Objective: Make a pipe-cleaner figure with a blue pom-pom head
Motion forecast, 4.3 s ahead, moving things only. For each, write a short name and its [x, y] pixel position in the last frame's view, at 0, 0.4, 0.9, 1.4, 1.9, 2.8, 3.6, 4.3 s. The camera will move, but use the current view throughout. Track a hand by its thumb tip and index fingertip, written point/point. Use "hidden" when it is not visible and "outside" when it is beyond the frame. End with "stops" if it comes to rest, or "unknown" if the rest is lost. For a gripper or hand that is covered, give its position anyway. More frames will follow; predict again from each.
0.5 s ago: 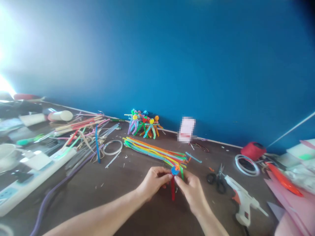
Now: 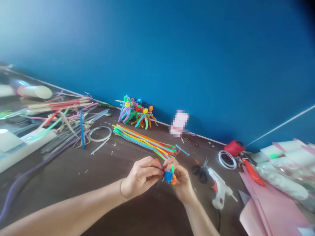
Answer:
red pipe-cleaner figure with blue head: [168, 174] [169, 173] [167, 169] [166, 167] stops
left hand: [161, 177]/[165, 177] [160, 175]/[164, 175] [163, 171]/[162, 173] [162, 169]/[162, 170] [162, 170]/[161, 171] [162, 167]/[161, 168] stops
right hand: [166, 175]/[167, 177] [165, 173]/[167, 173] [166, 171]/[167, 168] [165, 168]/[165, 169] [165, 169]/[166, 172] [164, 166]/[163, 163] [164, 167]/[162, 166] [164, 167]/[162, 167]

